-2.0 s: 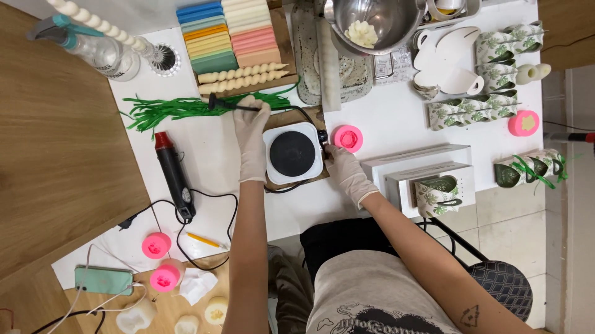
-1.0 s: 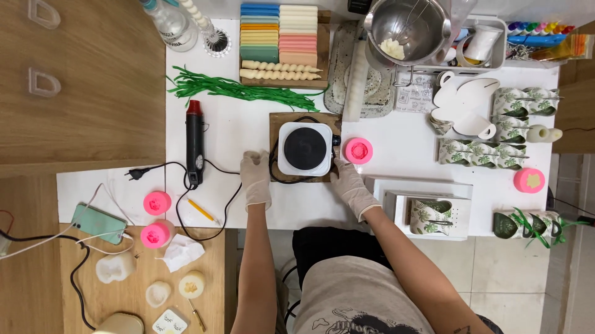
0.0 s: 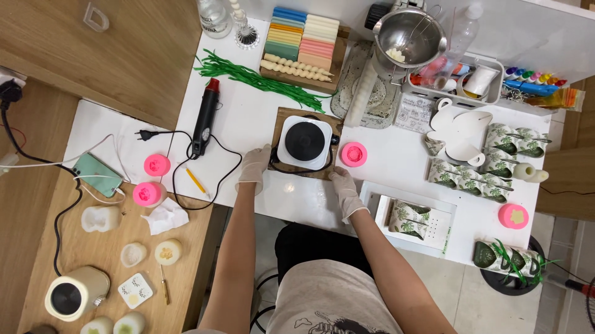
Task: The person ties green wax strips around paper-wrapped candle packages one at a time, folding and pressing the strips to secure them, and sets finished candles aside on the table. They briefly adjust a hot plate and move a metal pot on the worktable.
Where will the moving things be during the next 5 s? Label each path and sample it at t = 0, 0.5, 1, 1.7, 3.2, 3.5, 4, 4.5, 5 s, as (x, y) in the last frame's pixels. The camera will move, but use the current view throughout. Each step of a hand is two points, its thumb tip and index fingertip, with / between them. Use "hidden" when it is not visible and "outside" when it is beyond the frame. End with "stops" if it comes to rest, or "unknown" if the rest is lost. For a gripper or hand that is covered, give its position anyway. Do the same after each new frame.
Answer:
black heat gun with red tip: (205, 118) (205, 118) (198, 118) (197, 122) (107, 129) (108, 129) (119, 127) stops
yellow pencil: (196, 181) (196, 181) (196, 181) (196, 181) (196, 181) (196, 181) (196, 181) (170, 189) (178, 200)
left hand: (267, 145)/(263, 154) (256, 136)/(254, 140) (229, 98)/(216, 86) (209, 127)/(191, 121) (111, 117)/(103, 126) (110, 116)/(99, 123) (152, 129)/(147, 137) (207, 169)/(183, 158) (201, 167)/(194, 160)
right hand: (331, 173)/(336, 168) (329, 182)/(338, 177) (315, 180)/(320, 174) (305, 172)/(308, 169) (302, 174)/(305, 170) (303, 176)/(304, 172) (290, 173)/(293, 169) (298, 189)/(299, 181) (306, 196)/(306, 189)

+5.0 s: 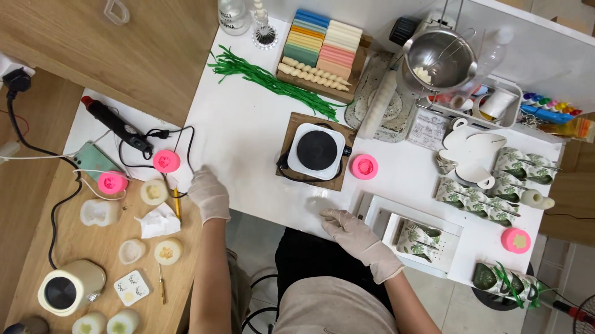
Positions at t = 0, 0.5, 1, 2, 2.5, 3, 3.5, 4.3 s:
white hot plate with black cord: (316, 150) (316, 150) (316, 150) (316, 150) (325, 153) (330, 154) (314, 151) (239, 102)
brown cardboard mat: (315, 151) (315, 151) (315, 151) (315, 151) (323, 154) (328, 157) (314, 150) (244, 109)
bundle of green strips: (273, 83) (274, 85) (276, 89) (267, 161) stops
left hand: (209, 177)/(203, 169) (251, 92)/(255, 60) (258, 94)/(261, 84) (274, 175)/(260, 163) (302, 144)/(274, 158) (303, 150)/(294, 160) (272, 146)/(276, 147) (196, 106)/(203, 109)
right hand: (325, 224)/(323, 214) (341, 230)/(341, 220) (342, 205)/(346, 197) (343, 193)/(353, 188) (350, 171)/(351, 182) (350, 184)/(348, 176) (343, 183)/(339, 173) (276, 134)/(273, 128)

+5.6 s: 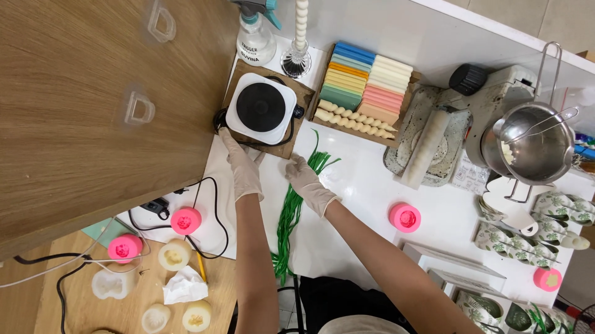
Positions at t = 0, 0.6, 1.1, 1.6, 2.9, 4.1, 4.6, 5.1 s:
white hot plate with black cord: (260, 108) (273, 122) (287, 136) stops
brown cardboard mat: (266, 109) (277, 125) (287, 138) stops
bundle of green strips: (290, 212) (290, 212) (290, 212) (301, 214) (330, 199) (319, 196) (352, 235) (352, 235)
left hand: (224, 127)/(235, 145) (235, 142)/(246, 149) (262, 179)/(251, 179) (312, 231)/(275, 212) (271, 252)/(270, 242) (347, 169)/(340, 168) (515, 331)/(514, 323) outside
right hand: (289, 170)/(290, 156) (296, 227)/(296, 208) (391, 328)/(372, 299) outside outside outside (508, 293)/(475, 288) outside

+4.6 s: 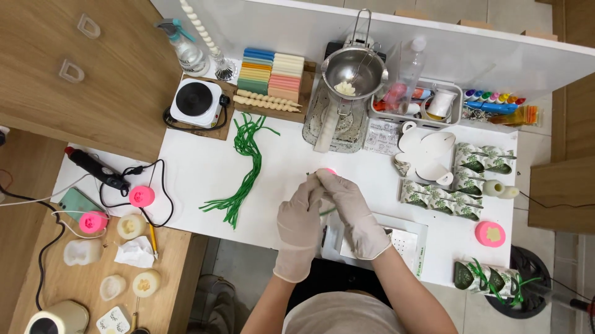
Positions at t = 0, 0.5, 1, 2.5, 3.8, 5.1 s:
single green strip: (326, 212) (359, 224) (402, 292) (362, 265) (359, 256) (416, 296)
leaf-patterned paper candle package: (366, 242) (366, 242) (366, 242) (365, 242) (351, 239) (364, 265)
left hand: (319, 193)/(317, 186) (348, 258)/(347, 250) (385, 313)/(387, 312) (360, 263)/(367, 232) (345, 247)/(345, 242) (397, 289)/(405, 274)
right hand: (326, 173)/(313, 183) (375, 192)/(357, 194) (432, 231)/(416, 229) (388, 276)/(381, 277) (390, 264)/(385, 258) (443, 314)/(453, 296)

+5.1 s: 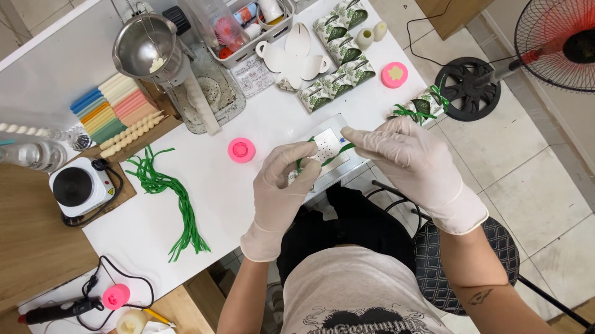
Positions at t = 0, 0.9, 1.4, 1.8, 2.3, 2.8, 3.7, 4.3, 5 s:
single green strip: (330, 158) (326, 169) (321, 146) (314, 153) (322, 176) (314, 168) (297, 171) (299, 168) (303, 164)
leaf-patterned paper candle package: (299, 173) (308, 171) (312, 171) (304, 179) hidden hidden (300, 167) (298, 165) (299, 170)
left hand: (316, 166)/(313, 148) (325, 169)/(325, 157) (318, 157)/(316, 150) (307, 140)/(307, 143) (324, 175)/(328, 172) (319, 195)/(327, 183) (230, 184)/(229, 183) (293, 184)/(285, 171) (297, 180)/(297, 177)
right hand: (358, 154)/(349, 132) (334, 148)/(328, 143) (331, 137)/(336, 135) (345, 148)/(349, 147) (353, 160)/(334, 139) (315, 151)/(307, 158) (353, 124)/(349, 123) (317, 163)/(311, 149) (313, 161)/(310, 161)

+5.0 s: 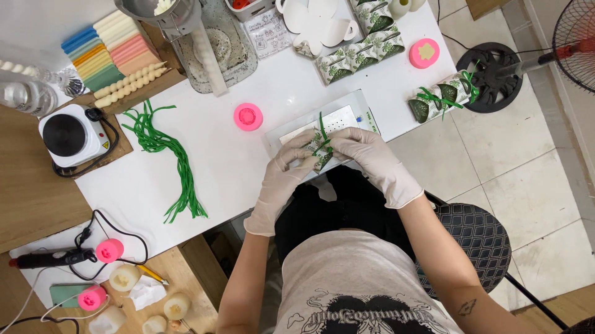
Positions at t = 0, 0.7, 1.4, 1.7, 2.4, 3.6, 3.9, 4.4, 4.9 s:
single green strip: (324, 144) (314, 131) (315, 145) (334, 139) (327, 144) (334, 133) (330, 141) (322, 140) (328, 140)
leaf-patterned paper candle package: (319, 150) (319, 150) (325, 156) (334, 147) (329, 157) (338, 138) (336, 151) (328, 162) (329, 155)
left hand: (316, 160)/(316, 157) (314, 136)/(301, 127) (331, 149)/(330, 142) (323, 148)/(326, 140) (319, 141)/(320, 138) (326, 144)/(324, 137) (323, 141)/(315, 135) (318, 135)/(310, 121) (323, 140)/(320, 126)
right hand: (335, 142)/(331, 141) (334, 137)/(327, 130) (330, 142)/(327, 133) (340, 128)/(331, 129) (331, 137)/(330, 138) (336, 148)/(340, 117) (329, 151)/(327, 132) (337, 133)/(324, 136) (339, 132)/(336, 129)

